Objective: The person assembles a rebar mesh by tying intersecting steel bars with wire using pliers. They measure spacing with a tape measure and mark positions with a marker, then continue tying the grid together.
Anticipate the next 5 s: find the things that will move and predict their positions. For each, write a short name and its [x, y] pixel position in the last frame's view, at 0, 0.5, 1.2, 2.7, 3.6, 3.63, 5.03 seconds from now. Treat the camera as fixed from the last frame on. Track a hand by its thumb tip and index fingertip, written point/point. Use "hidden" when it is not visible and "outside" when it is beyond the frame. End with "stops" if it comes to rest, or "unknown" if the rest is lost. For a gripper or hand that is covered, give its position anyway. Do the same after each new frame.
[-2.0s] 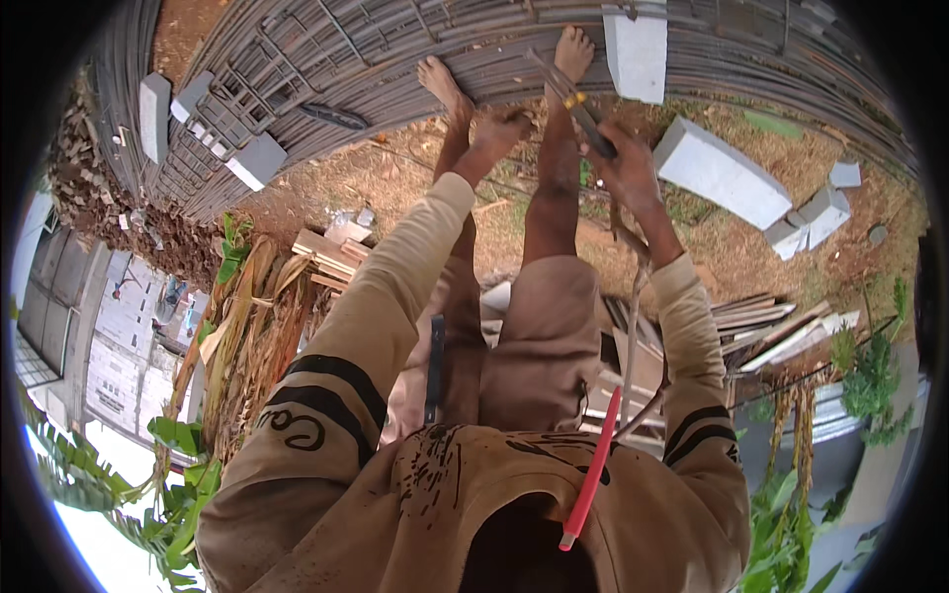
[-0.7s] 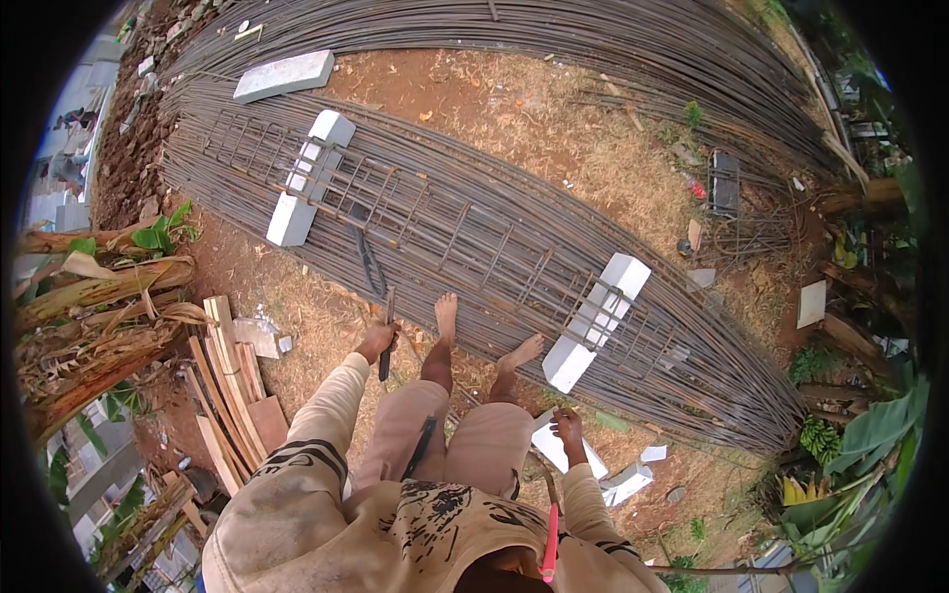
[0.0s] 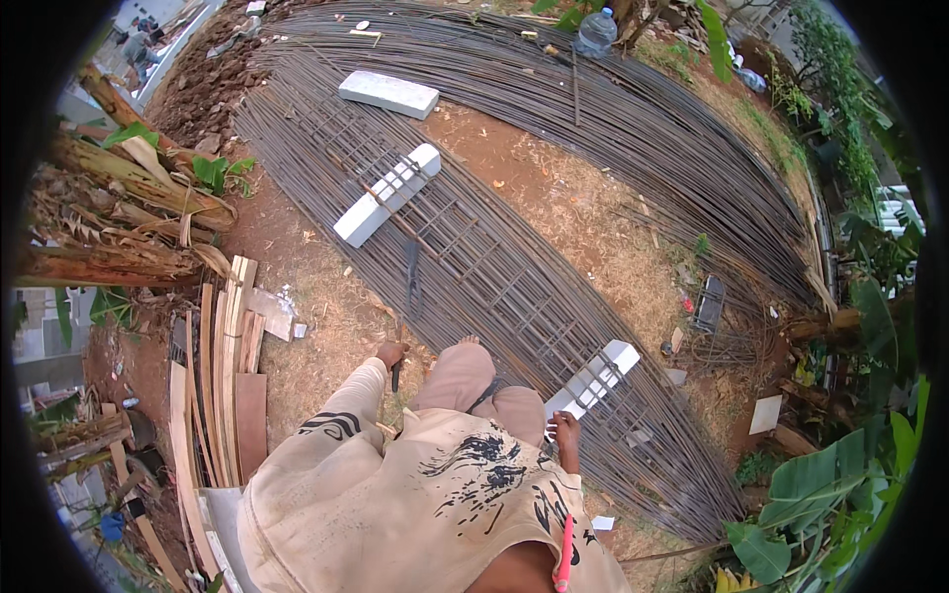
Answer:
dark-handled pliers: [397, 356] [413, 357] [386, 347] [488, 277] hidden hidden [723, 327]
left hand: [410, 345]/[407, 352] [418, 337]/[419, 345] [389, 331]/[392, 336] [496, 255]/[498, 263] [553, 190]/[542, 193] [558, 183]/[547, 185] [733, 314]/[726, 324]
right hand: [555, 412]/[554, 414] [587, 426]/[584, 427] [568, 443]/[564, 445] [631, 365]/[626, 368] [683, 330]/[676, 333] [674, 339]/[667, 341] [728, 328]/[718, 322]

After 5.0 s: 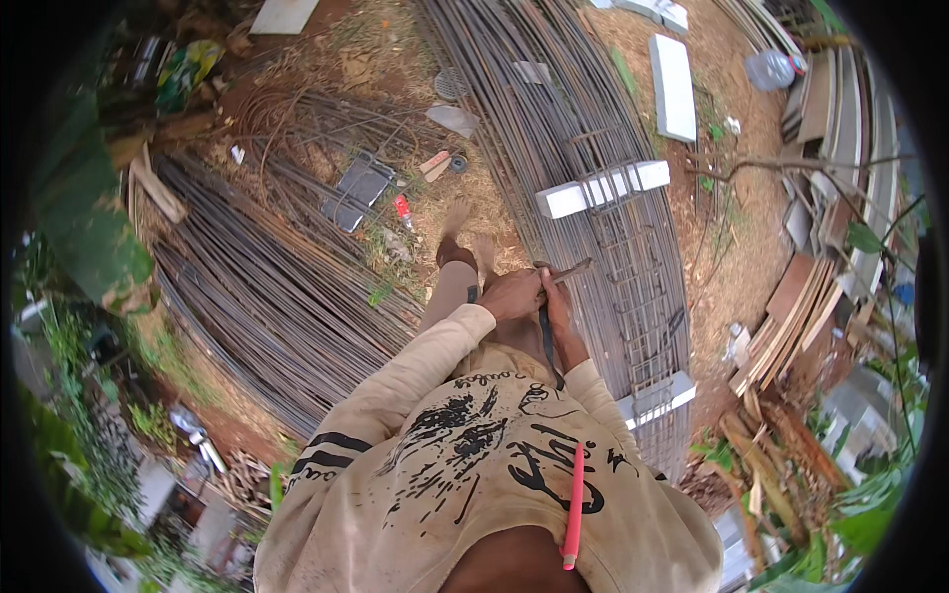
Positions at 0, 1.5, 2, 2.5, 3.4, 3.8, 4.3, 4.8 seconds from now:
yellow and black tape measure: [458, 163] [448, 164] [479, 124] [532, 162] [520, 208] [523, 203] [518, 215] [526, 209]
left hand: [539, 298]/[538, 277] [444, 177]/[450, 162] [481, 129]/[476, 114] [535, 161]/[538, 156] [518, 197]/[522, 186] [522, 192]/[518, 195] [527, 203]/[520, 202] [526, 203]/[532, 196]
right hand: [543, 272]/[534, 274] [610, 243]/[619, 250] [607, 216]/[619, 216] [607, 214]/[619, 216] [540, 207]/[528, 200] [543, 203]/[532, 200] [526, 213]/[533, 209] [549, 214]/[542, 205]

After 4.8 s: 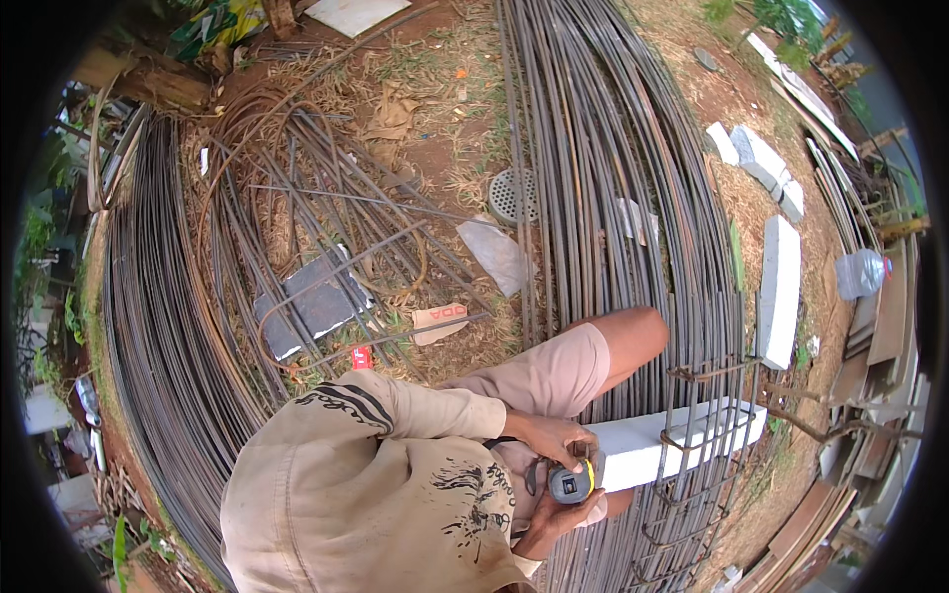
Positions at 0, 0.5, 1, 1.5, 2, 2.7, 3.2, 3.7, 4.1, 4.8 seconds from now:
yellow and black tape measure: [571, 480] [563, 479] [614, 496] [688, 439] [691, 427] stops
left hand: [576, 472]/[589, 455] [571, 465]/[577, 459] [654, 389]/[667, 387] [697, 304]/[705, 297] [695, 289]/[698, 284] [686, 309]/[699, 285] [685, 320]/[691, 321] [688, 323]/[691, 325] stops
right hand: [602, 491]/[595, 466] [568, 485]/[575, 460] [595, 488]/[631, 480] [671, 436]/[704, 427] [675, 424]/[706, 415] stops

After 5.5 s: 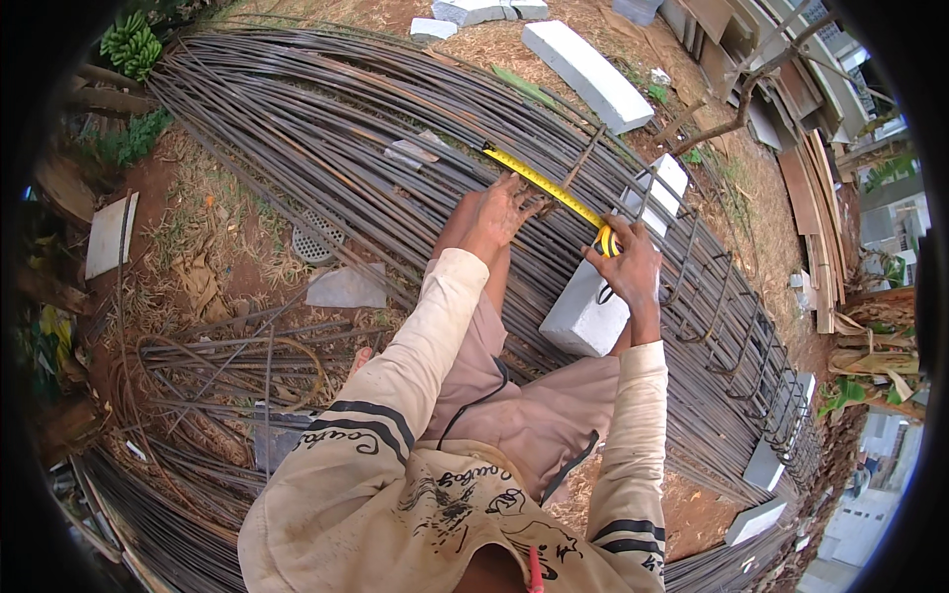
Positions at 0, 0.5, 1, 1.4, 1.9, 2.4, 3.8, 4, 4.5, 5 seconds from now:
right hand: [590, 251]/[608, 216] [587, 253]/[607, 220] [587, 252]/[606, 217] [588, 252]/[606, 217] [586, 253]/[606, 218] [586, 252]/[605, 218] [588, 247]/[608, 214] [588, 249]/[610, 215] [591, 244]/[614, 210] [583, 230]/[614, 198]

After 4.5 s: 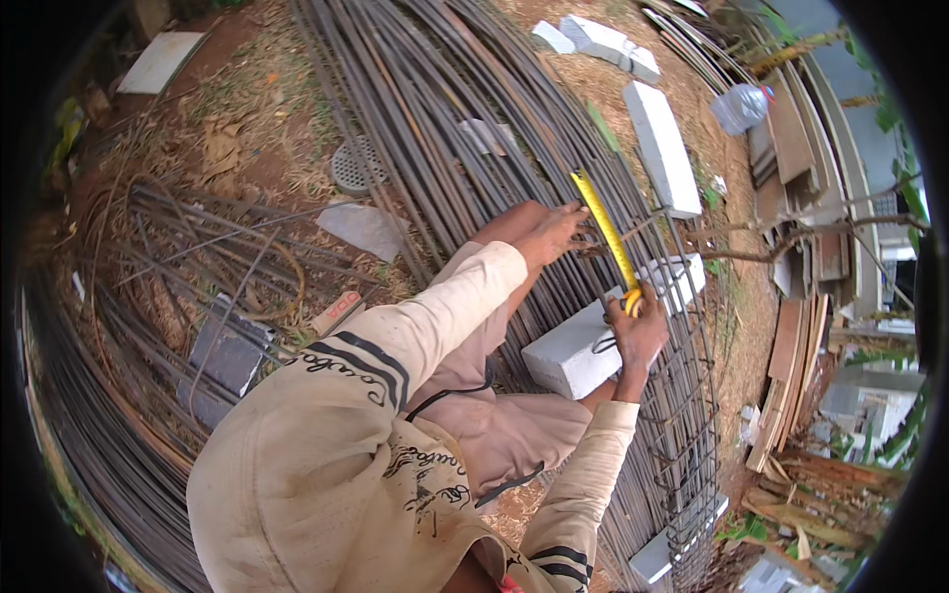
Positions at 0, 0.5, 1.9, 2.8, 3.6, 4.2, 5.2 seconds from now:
yellow and black tape measure: [633, 301] [639, 295] hidden [499, 321] stops
left hand: [589, 211]/[589, 207] [592, 210]/[597, 215] [595, 217]/[602, 221] [564, 190]/[572, 192] [543, 166]/[550, 165] [547, 178]/[552, 179] [598, 219]/[605, 225]
right hand: [614, 301]/[645, 283] [620, 287]/[656, 275] [493, 320]/[525, 301] [510, 489]/[509, 490] [518, 467]/[523, 471] [516, 466]/[519, 466] [638, 375]/[641, 369]

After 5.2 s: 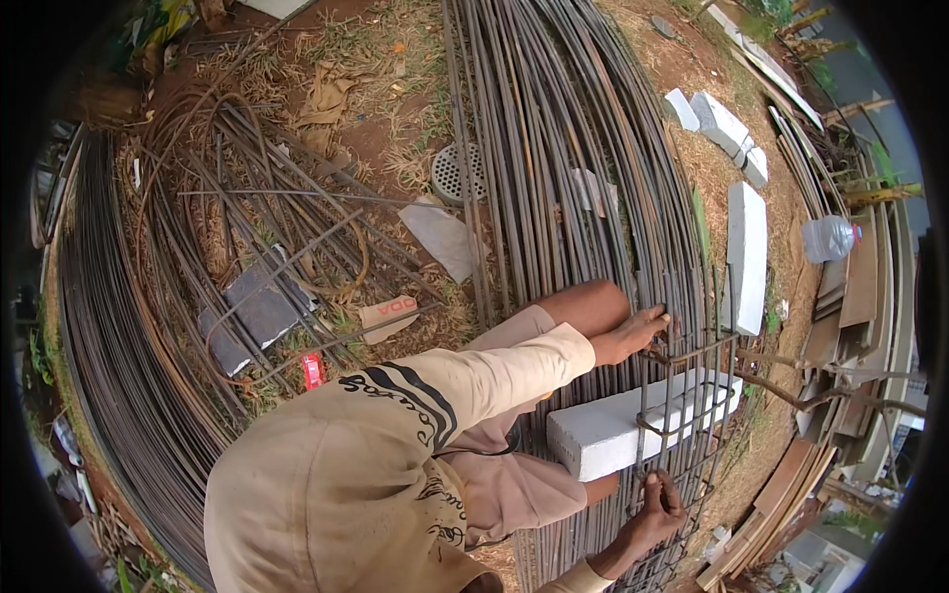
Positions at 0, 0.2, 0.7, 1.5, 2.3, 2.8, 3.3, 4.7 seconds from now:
left hand: [671, 317]/[674, 324] [678, 317]/[682, 326] [674, 279]/[681, 290] [675, 256]/[682, 265] [665, 309]/[673, 316] [652, 294]/[657, 297] [640, 218]/[652, 242] [640, 236]/[635, 250]
right hand: [647, 480]/[652, 474] [600, 327]/[606, 319] [491, 122]/[491, 119] [467, 90]/[469, 86] [463, 120]/[482, 124] [619, 508]/[628, 506] [532, 549]/[528, 547] outside/[516, 592]

